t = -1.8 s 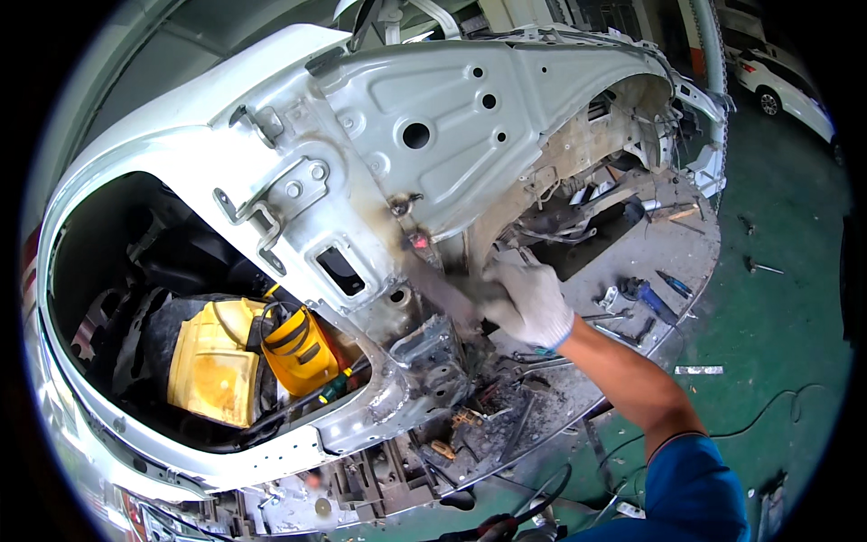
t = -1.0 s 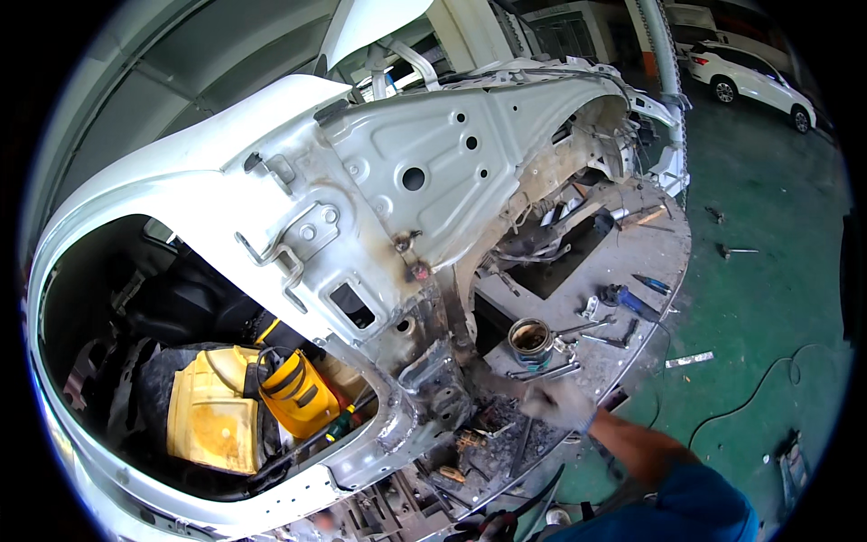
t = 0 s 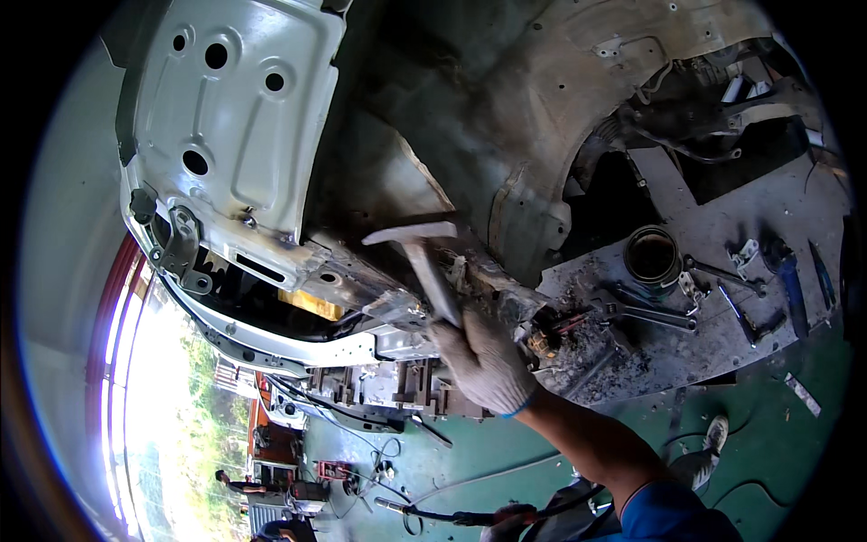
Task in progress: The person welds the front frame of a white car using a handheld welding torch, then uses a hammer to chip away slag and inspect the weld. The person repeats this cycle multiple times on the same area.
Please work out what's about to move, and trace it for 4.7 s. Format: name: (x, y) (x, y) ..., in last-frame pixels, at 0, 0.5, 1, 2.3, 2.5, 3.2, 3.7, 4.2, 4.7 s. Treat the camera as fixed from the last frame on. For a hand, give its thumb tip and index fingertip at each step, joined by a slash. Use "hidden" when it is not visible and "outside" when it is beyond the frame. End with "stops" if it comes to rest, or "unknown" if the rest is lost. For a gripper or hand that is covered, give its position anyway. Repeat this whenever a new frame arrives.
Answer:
metal chipping hammer: (435, 287) (431, 274) (400, 279) (401, 254) (393, 253) (441, 282) (654, 370) (698, 355) (698, 355)
red and black welding torch: (481, 519) (479, 521) (477, 524) (480, 517) (481, 515) (483, 512) (500, 517) (581, 448) (556, 340)
left hand: (519, 523)/(526, 515) (520, 519)/(527, 511) (528, 523)/(534, 517) (526, 513)/(533, 512) (528, 512)/(534, 511) (522, 506)/(530, 509) (533, 513)/(538, 506) (617, 461)/(618, 460) (649, 350)/(621, 323)
right hand: (425, 343)/(439, 333) (387, 323)/(413, 310) (387, 312)/(414, 312) (381, 270)/(382, 297) (376, 268)/(377, 299) (427, 324)/(427, 323) (650, 367)/(651, 359) (592, 477)/(587, 445) (578, 406)/(580, 352)

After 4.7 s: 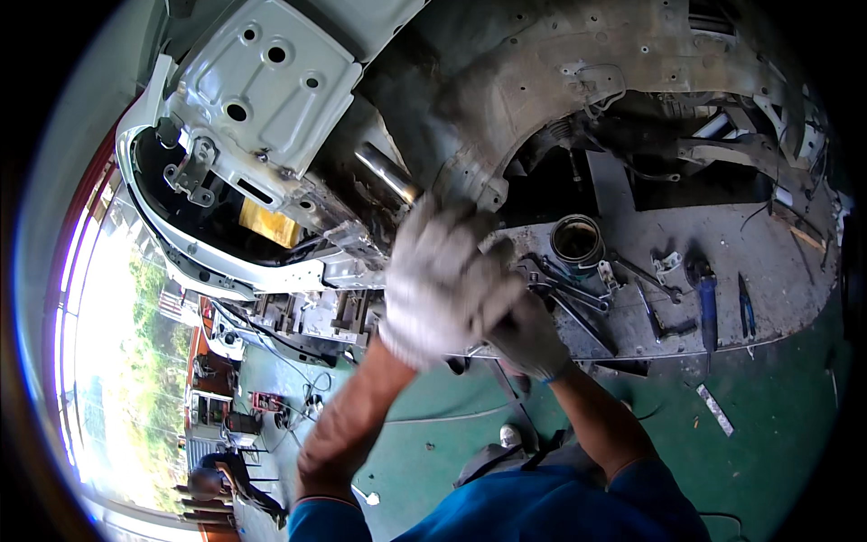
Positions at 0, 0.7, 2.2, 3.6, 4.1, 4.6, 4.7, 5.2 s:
red and black welding torch: (461, 264) (442, 263) (445, 266) (453, 265) (446, 257) stops
left hand: (514, 280)/(498, 258) (462, 207)/(438, 218) (462, 212)/(439, 222) (475, 209)/(447, 220) (467, 196)/(436, 209) stops
right hand: (473, 319)/(482, 282) (428, 292)/(430, 269) (427, 298)/(430, 276) (439, 293)/(438, 276) (432, 287)/(429, 271) (430, 282)/(428, 263) (429, 282)/(425, 263) (437, 290)/(430, 272)

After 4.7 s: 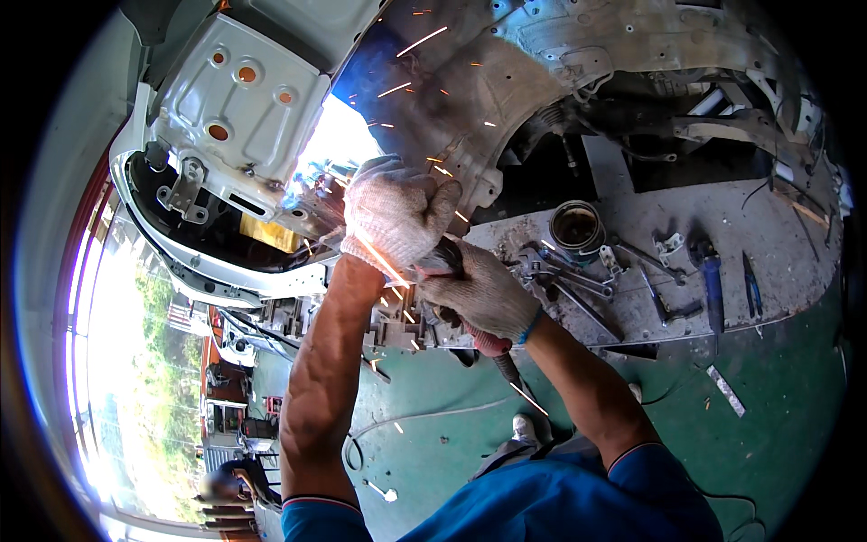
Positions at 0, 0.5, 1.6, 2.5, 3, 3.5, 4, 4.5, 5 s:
metal chipping hammer: (584, 306) (584, 306) (584, 306) (584, 306) (580, 302) (484, 259) (360, 207) (380, 208) (379, 202)
red and black welding torch: (439, 252) (442, 253) (440, 251) (468, 351) (421, 417) (414, 416) (410, 433) stops
left hand: (449, 188)/(422, 203) (455, 190)/(425, 205) (454, 191)/(426, 203) (469, 330)/(435, 341) (420, 396)/(406, 411) (408, 404)/(397, 419) (403, 421)/(394, 435) stops
right hand: (422, 281)/(418, 262) (431, 289)/(423, 271) (428, 286)/(425, 270) (478, 379)/(476, 341) (598, 317)/(600, 308) (476, 283)/(476, 281) (355, 226)/(371, 225) (362, 225)/(367, 228) (345, 215)/(358, 220)

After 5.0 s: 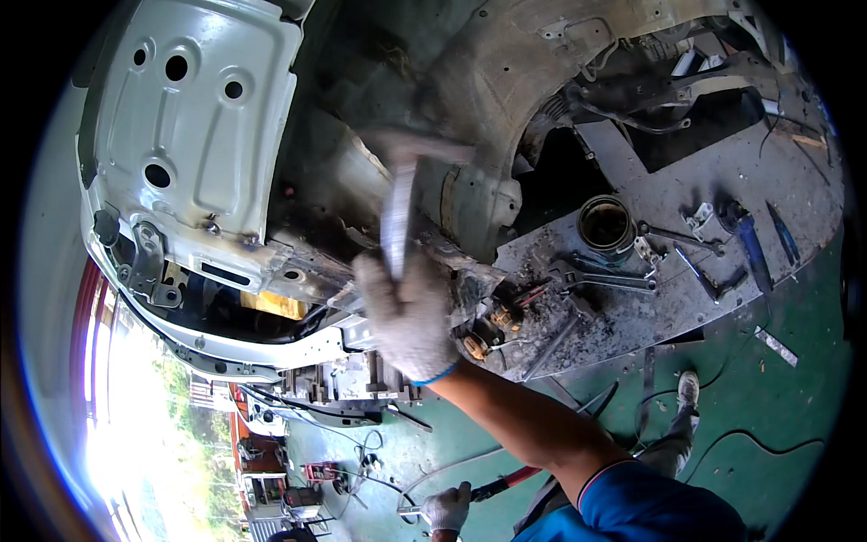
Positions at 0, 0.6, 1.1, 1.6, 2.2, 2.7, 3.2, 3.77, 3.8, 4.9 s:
metal chipping hammer: (396, 241) (378, 241) (395, 224) (342, 245) (343, 237) (373, 241) (353, 258) (330, 243) (338, 244) (662, 273)
red and black welding torch: (477, 495) (475, 498) (479, 498) (481, 497) (483, 500) (484, 502) (483, 497) (485, 498) (485, 496) (566, 425)
right hand: (353, 268)/(371, 272) (357, 260)/(361, 271) (339, 254)/(352, 261) (307, 258)/(311, 278) (306, 249)/(311, 273) (326, 251)/(342, 291) (308, 268)/(328, 300) (285, 252)/(315, 294) (283, 255)/(314, 295) (584, 421)/(565, 385)

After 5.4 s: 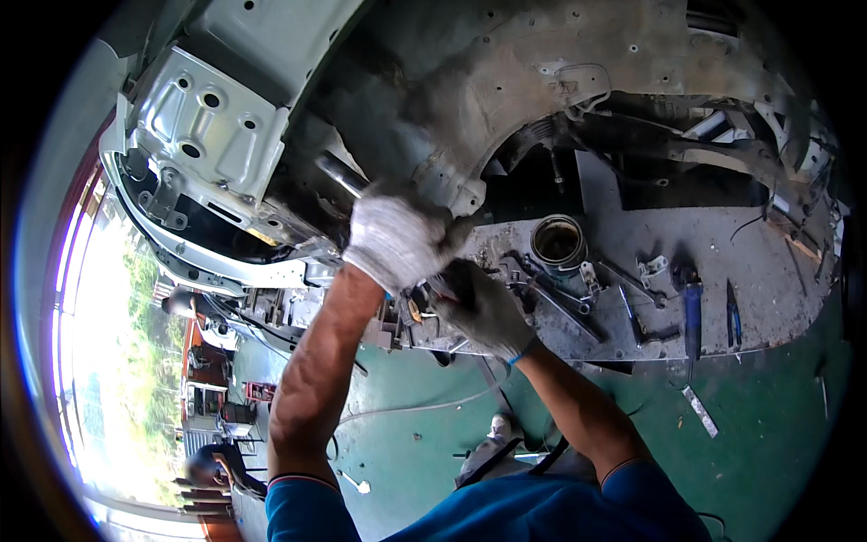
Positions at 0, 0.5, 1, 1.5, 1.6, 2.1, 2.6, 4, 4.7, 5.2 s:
red and black welding torch: (436, 271) (413, 253) (409, 252) (409, 253) (413, 253) (410, 252) (410, 251) (411, 252) (412, 251) (421, 255)
left hand: (460, 227)/(431, 228) (432, 190)/(395, 204) (426, 188)/(390, 204) (419, 190)/(389, 204) (427, 195)/(399, 206) (426, 192)/(395, 204) (421, 189)/(395, 198) (425, 190)/(396, 203) (425, 186)/(399, 200) (433, 197)/(405, 208)
right hand: (435, 305)/(445, 263) (410, 285)/(413, 255) (405, 287)/(409, 262) (404, 289)/(407, 249) (406, 292)/(412, 257) (405, 288)/(406, 255) (404, 286)/(406, 252) (408, 286)/(408, 261) (404, 284)/(405, 256) (412, 292)/(412, 263)

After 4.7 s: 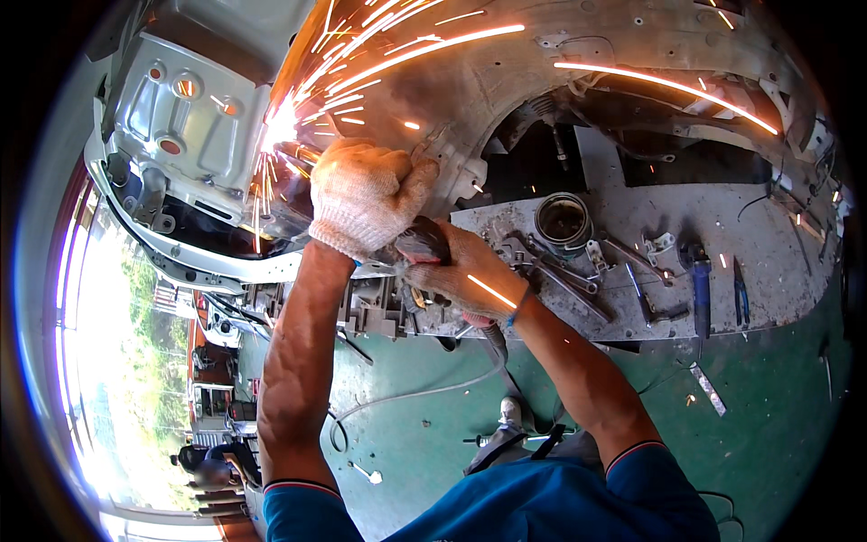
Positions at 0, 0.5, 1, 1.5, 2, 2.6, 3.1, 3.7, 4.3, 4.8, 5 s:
metal chipping hammer: (572, 289) (572, 289) (572, 289) (572, 289) (572, 289) (572, 289) (572, 289) (572, 289) (559, 281) (480, 266) (368, 218)
red and black welding torch: (417, 237) (427, 241) (423, 242) (419, 237) (420, 239) (420, 240) (419, 240) (456, 334) (412, 436) (404, 428) (399, 429)
left hand: (428, 166)/(400, 183) (437, 178)/(407, 192) (434, 177)/(407, 188) (428, 172)/(395, 188) (430, 175)/(403, 188) (428, 176)/(404, 186) (428, 178)/(401, 187) (465, 307)/(429, 316) (403, 425)/(391, 439) (395, 421)/(385, 434) (391, 419)/(381, 432)
right hand: (410, 273)/(409, 243) (419, 281)/(416, 249) (415, 280)/(422, 258) (411, 276)/(409, 249) (412, 277)/(411, 248) (410, 276)/(410, 248) (410, 279)/(407, 252) (453, 363)/(450, 324) (588, 305)/(592, 298) (475, 294)/(478, 287) (367, 243)/(367, 241)

